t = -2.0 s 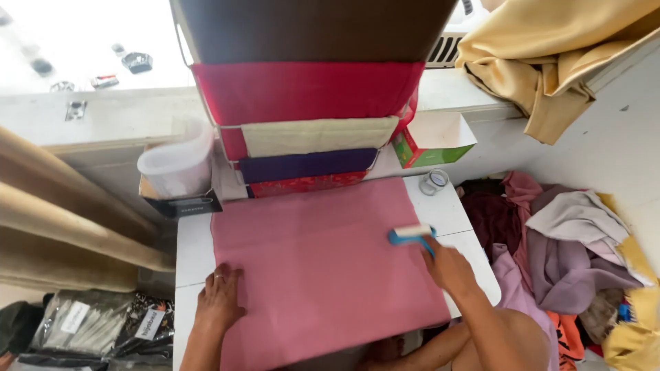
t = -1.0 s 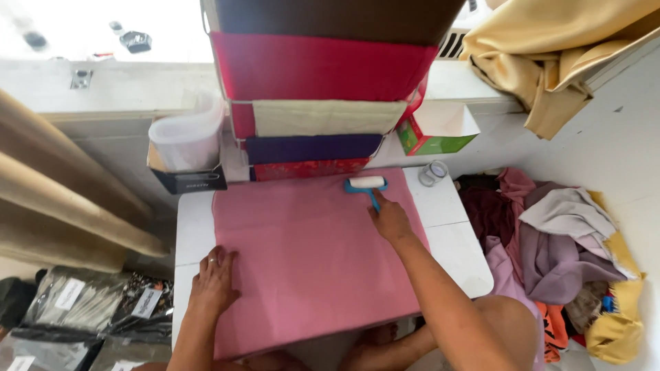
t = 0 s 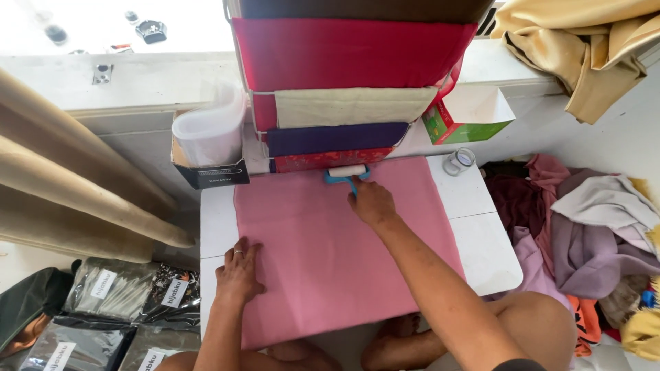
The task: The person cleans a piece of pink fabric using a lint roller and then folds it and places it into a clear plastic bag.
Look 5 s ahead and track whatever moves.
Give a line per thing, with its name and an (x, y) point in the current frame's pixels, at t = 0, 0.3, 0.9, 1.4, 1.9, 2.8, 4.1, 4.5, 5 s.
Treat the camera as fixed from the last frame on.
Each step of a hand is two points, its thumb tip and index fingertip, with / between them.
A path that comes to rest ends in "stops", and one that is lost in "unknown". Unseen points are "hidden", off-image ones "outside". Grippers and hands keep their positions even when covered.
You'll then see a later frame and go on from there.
blue-handled lint roller: (350, 178) (355, 208) (341, 268) (321, 188) (335, 314) (289, 230) (265, 270) (273, 318) (377, 286)
left hand: (262, 292)/(259, 246) (253, 278)/(251, 244) (248, 275)/(248, 244) (242, 276)/(247, 242) (242, 279)/(248, 251) (243, 282)/(245, 256) (209, 280)/(220, 249) (214, 301)/(237, 268) (242, 309)/(250, 283)
right hand: (351, 194)/(352, 179) (358, 231)/(360, 210) (345, 296)/(344, 267) (320, 210)/(324, 187) (343, 350)/(342, 313) (288, 257)/(294, 231) (263, 306)/(269, 270) (301, 336)/(276, 318) (404, 289)/(383, 279)

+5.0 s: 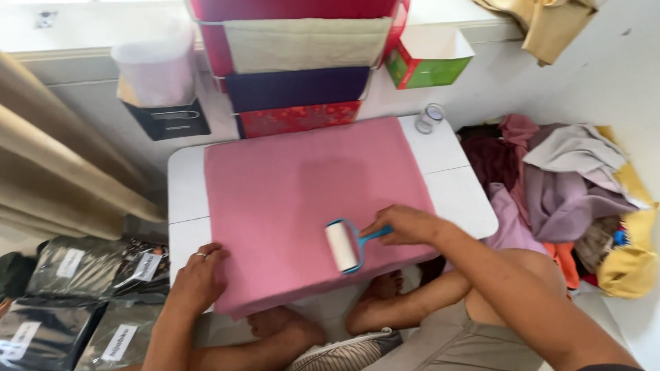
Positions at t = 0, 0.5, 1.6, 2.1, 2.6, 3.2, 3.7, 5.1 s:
blue-handled lint roller: (354, 243) (439, 214) (407, 181) (385, 230) (346, 142) (346, 258) (305, 142) (268, 190)
left hand: (217, 280)/(226, 254) (217, 270)/(224, 245) (241, 263)/(238, 231) (235, 281)/(238, 239) (228, 268)/(233, 236) (230, 284)/(221, 238) (228, 284)/(222, 239) (212, 268)/(215, 235)
right hand: (380, 244)/(359, 235) (463, 223)/(448, 206) (413, 199)/(414, 177) (393, 248)/(391, 228) (346, 157)/(349, 139) (353, 282)/(350, 254) (301, 156)/(307, 142) (267, 209)/(263, 190)

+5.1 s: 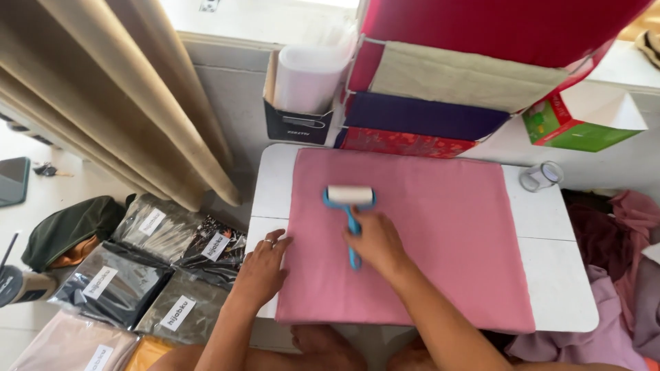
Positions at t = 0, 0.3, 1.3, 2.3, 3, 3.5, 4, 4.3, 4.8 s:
blue-handled lint roller: (350, 207) (361, 311) (313, 257) (566, 117) (592, 136) stops
pink fabric: (404, 235) (404, 235) (404, 235) (404, 235) (401, 236) (404, 234) (400, 238) (405, 246) (410, 266)
left hand: (279, 271)/(290, 239) (280, 269)/(283, 239) (265, 259)/(272, 229) (314, 216)/(311, 194) (298, 166)/(303, 150) (319, 159)/(320, 140) (307, 169)/(306, 159) (307, 179)/(302, 163) (290, 230)/(297, 220)
right hand: (348, 229)/(348, 208) (363, 343)/(365, 309) (306, 283)/(313, 261) (603, 133)/(616, 111) (492, 180)/(487, 166) (483, 182)/(479, 166) (487, 186)/(485, 181) (503, 193)/(503, 187) (523, 248)/(519, 241)

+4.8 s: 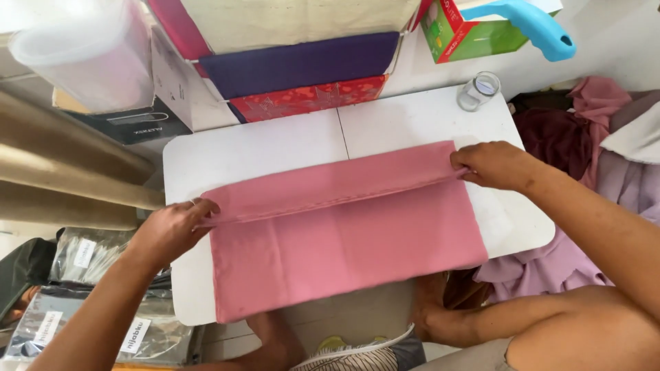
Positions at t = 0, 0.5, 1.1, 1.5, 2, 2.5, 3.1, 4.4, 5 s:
blue-handled lint roller: (513, 12) (513, 12) (513, 12) (513, 12) (513, 12) (513, 12) (513, 12) (513, 12) (489, 0)
pink fabric: (345, 229) (346, 236) (345, 237) (346, 238) (345, 239) (340, 233) (333, 206) (333, 191) (330, 197)
left hand: (208, 226)/(211, 214) (213, 270)/(219, 258) (214, 290)/(218, 281) (216, 304)/(223, 294) (269, 244)/(263, 216) (277, 248)/(257, 194) (271, 186)/(256, 138) (259, 265)/(266, 200) (222, 201)/(215, 167)
right hand: (465, 176)/(461, 169) (476, 213)/(472, 205) (480, 235)/(476, 232) (482, 239)/(478, 239) (413, 218)/(410, 190) (400, 215)/(398, 165) (391, 159)/(388, 113) (426, 242)/(401, 190) (526, 13)/outside

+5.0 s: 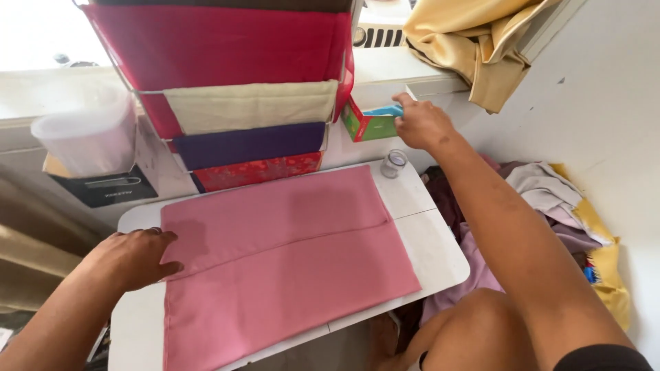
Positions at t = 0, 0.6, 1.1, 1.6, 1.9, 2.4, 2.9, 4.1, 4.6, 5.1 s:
blue-handled lint roller: (386, 110) (332, 217) (392, 207) (266, 236) (229, 246) (216, 217) (190, 224) (352, 197) (379, 203) (382, 210)
left hand: (178, 267)/(174, 236) (169, 286)/(180, 260) (168, 285)/(178, 276) (162, 290)/(171, 283) (158, 274)/(164, 267) (155, 268)/(160, 253) (162, 257)/(165, 229) (186, 265)/(194, 245) (188, 270)/(200, 248) (177, 283)/(188, 260)
right hand: (402, 118)/(394, 100) (351, 216)/(338, 205) (410, 201)/(396, 196) (282, 229)/(264, 223) (240, 238)/(222, 235) (222, 211)/(209, 206) (200, 215)/(185, 211) (369, 192)/(354, 183) (396, 198)/(381, 190) (402, 207)/(385, 198)

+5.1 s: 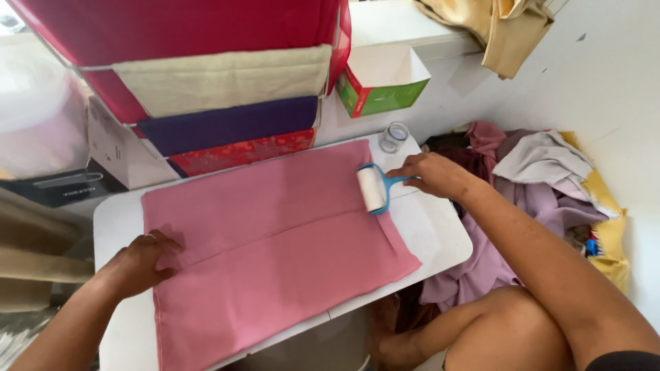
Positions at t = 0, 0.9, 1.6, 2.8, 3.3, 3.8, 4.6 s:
blue-handled lint roller: (382, 185) (306, 222) (191, 274) (290, 273) (214, 320) (394, 257) (398, 64)
left hand: (169, 273)/(179, 248) (134, 268)/(144, 256) (154, 285)/(163, 281) (158, 266)/(165, 259) (163, 312)/(166, 301) (174, 330)/(168, 296) (173, 286)/(168, 270)
right hand: (404, 184)/(386, 175) (329, 216)/(309, 211) (227, 273)/(204, 267) (316, 268)/(297, 266) (252, 322)/(230, 313) (427, 259)/(406, 250) (417, 73)/(423, 58)

